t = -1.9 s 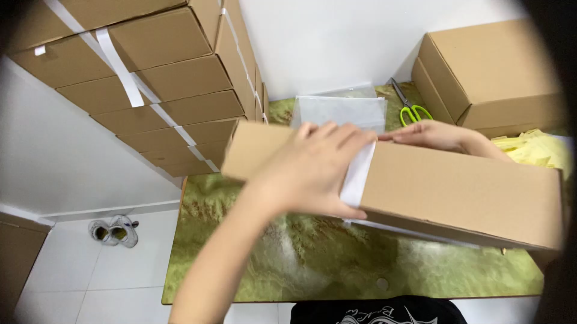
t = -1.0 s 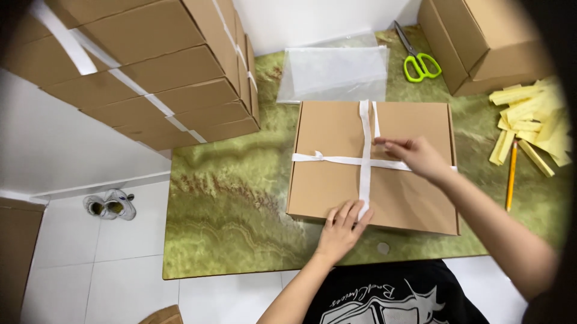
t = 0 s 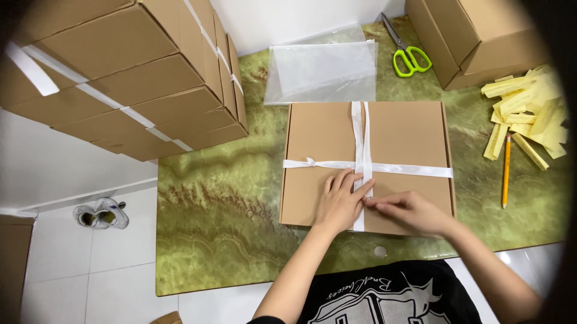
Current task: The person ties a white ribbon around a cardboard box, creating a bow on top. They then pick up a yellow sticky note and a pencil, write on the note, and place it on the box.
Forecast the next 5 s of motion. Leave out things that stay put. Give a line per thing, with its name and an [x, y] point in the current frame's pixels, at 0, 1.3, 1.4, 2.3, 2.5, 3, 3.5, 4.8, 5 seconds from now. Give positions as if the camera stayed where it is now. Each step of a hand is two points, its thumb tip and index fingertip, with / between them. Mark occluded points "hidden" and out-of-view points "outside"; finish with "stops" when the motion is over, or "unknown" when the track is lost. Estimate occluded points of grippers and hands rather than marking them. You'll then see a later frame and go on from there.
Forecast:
flat brown cardboard box: [367, 167] [367, 167] [367, 167] [383, 192] [382, 191] [377, 184] stops
white ribbon: [364, 167] [370, 163] [370, 164] [375, 180] [376, 184] [379, 191] stops
left hand: [363, 199]/[372, 184] [376, 194]/[372, 169] [375, 192]/[371, 168] [379, 191]/[373, 172] [376, 190]/[371, 172] [375, 186]/[368, 170] [374, 190]/[368, 173] [370, 166]/[360, 148] [370, 166]/[360, 151]
right hand: [376, 207]/[364, 204] [362, 106]/[361, 100] [364, 102]/[364, 99] [372, 105]/[369, 99] [388, 130]/[387, 123] [411, 269]/[388, 243] [351, 139]/[363, 135] [391, 228]/[387, 224] [386, 232]/[386, 229]

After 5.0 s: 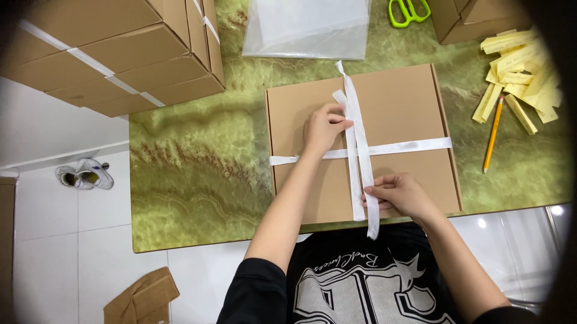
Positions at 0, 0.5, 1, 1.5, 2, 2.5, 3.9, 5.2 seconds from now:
white ribbon: [358, 151] [357, 153] [356, 153] [353, 150] [351, 144] [350, 144] [348, 146] [345, 145]
left hand: [352, 125]/[342, 108] [352, 117]/[346, 107] [350, 110]/[343, 105] [346, 106]/[338, 100] [339, 89]/[330, 86] [339, 85]/[329, 84] [335, 80]/[327, 74] [349, 125]/[347, 124]
right hand: [362, 193]/[363, 190] [360, 194]/[362, 192] [361, 194]/[362, 193] [362, 193]/[361, 192] [357, 180]/[358, 182] [360, 182]/[362, 184] [356, 182]/[361, 187] [375, 86]/[371, 93]

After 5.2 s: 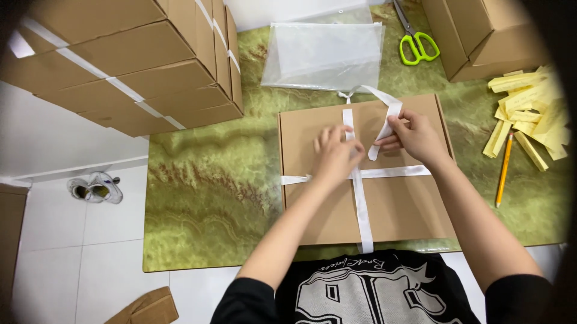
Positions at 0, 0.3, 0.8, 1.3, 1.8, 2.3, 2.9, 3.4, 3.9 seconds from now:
white ribbon: [358, 173] [362, 173] [363, 172] [364, 172] [368, 173] [368, 174] [365, 175] [362, 176] [371, 177]
left hand: [362, 153]/[360, 152] [366, 174]/[365, 169] [364, 171]/[361, 170] [373, 184]/[370, 179] [384, 194]/[381, 188] [357, 201]/[358, 190] [368, 202]/[357, 200] [373, 219]/[364, 212] [339, 183]/[337, 185]
right hand: [388, 118]/[384, 124] [383, 123]/[381, 128] [376, 128]/[376, 133] [372, 145]/[372, 147] [383, 202]/[378, 195] [389, 221]/[385, 216] [370, 173]/[368, 164] [365, 173]/[366, 170] [377, 203]/[370, 198]

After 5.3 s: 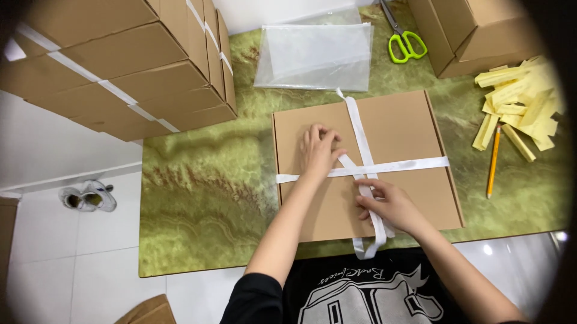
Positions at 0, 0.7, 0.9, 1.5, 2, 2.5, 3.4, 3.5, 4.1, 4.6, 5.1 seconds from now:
flat brown cardboard box: [363, 167] [363, 167] [363, 167] [363, 167] [363, 167] [363, 167] [363, 167] [363, 167] [363, 167] [356, 193] [361, 191]
white ribbon: [364, 169] [365, 171] [363, 171] [360, 171] [359, 171] [358, 174] [358, 171] [360, 170] [355, 171] [349, 191] [355, 194]
left hand: [344, 152]/[337, 140] [339, 135]/[331, 115] [343, 140]/[333, 123] [384, 232]/[393, 216] [395, 223]/[398, 222] [383, 205]/[381, 214] [374, 174]/[363, 177] [374, 176]/[364, 177] [369, 187]/[364, 187] [346, 202]/[343, 203] [338, 202]/[356, 196]
right hand: [357, 200]/[355, 185] [351, 151]/[356, 141] [344, 146]/[349, 142] [345, 134]/[352, 127] [344, 130]/[347, 132] [346, 130]/[347, 131] [342, 137]/[347, 137] [346, 143]/[349, 143] [343, 136]/[347, 139] [358, 159]/[354, 151] [379, 176]/[377, 177]

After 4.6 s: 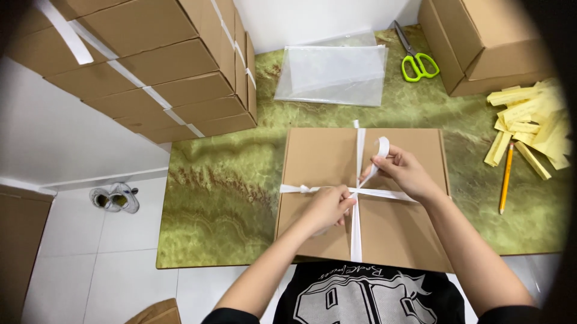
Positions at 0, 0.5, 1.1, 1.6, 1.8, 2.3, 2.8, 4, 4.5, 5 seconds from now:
left hand: [354, 202]/[351, 203] [346, 201]/[363, 197] [342, 201]/[360, 199] [342, 202]/[360, 198] [346, 199]/[363, 196] [347, 200]/[362, 198] [345, 200]/[362, 197] [348, 200]/[345, 197] [349, 188]/[350, 194] [357, 174]/[361, 184]
right hand: [366, 160]/[362, 154] [387, 178]/[385, 180] [406, 185]/[408, 184] [371, 208]/[379, 197] [372, 208]/[380, 196] [373, 210]/[383, 209] [371, 207]/[377, 206] [374, 196]/[377, 203] [369, 193]/[369, 208] [372, 187]/[367, 197]

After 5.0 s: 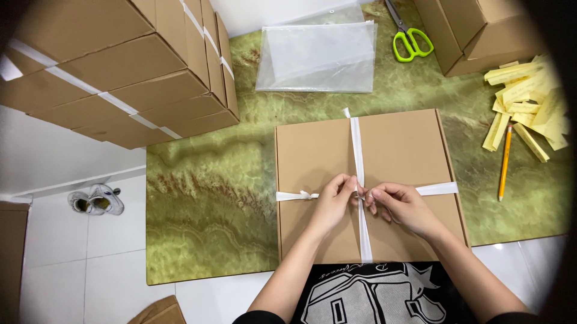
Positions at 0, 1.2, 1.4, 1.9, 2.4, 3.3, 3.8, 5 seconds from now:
left hand: [356, 178]/[360, 187] [364, 201]/[373, 191] [361, 204]/[370, 191] [366, 205]/[373, 192] [368, 205]/[369, 196] [366, 203]/[368, 195] [365, 201]/[369, 190] [365, 198]/[367, 186]
right hand: [372, 191]/[367, 202] [368, 202]/[357, 196] [369, 204]/[357, 196] [369, 204]/[358, 193] [370, 205]/[356, 200] [369, 209]/[365, 206] [370, 204]/[362, 203] [370, 207]/[373, 196]

